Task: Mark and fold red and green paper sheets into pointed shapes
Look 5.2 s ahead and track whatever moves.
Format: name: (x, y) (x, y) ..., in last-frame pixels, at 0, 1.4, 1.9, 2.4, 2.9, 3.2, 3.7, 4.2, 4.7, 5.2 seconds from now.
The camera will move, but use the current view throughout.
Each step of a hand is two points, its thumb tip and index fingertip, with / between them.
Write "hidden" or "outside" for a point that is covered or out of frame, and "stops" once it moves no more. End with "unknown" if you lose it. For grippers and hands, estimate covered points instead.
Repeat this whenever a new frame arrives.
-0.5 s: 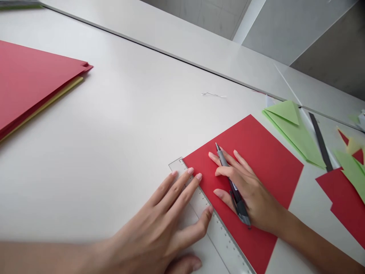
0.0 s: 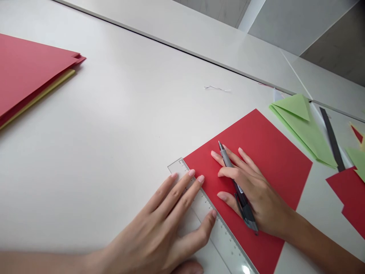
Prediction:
left hand: (199, 255)/(215, 216) (198, 254)/(216, 207) unknown

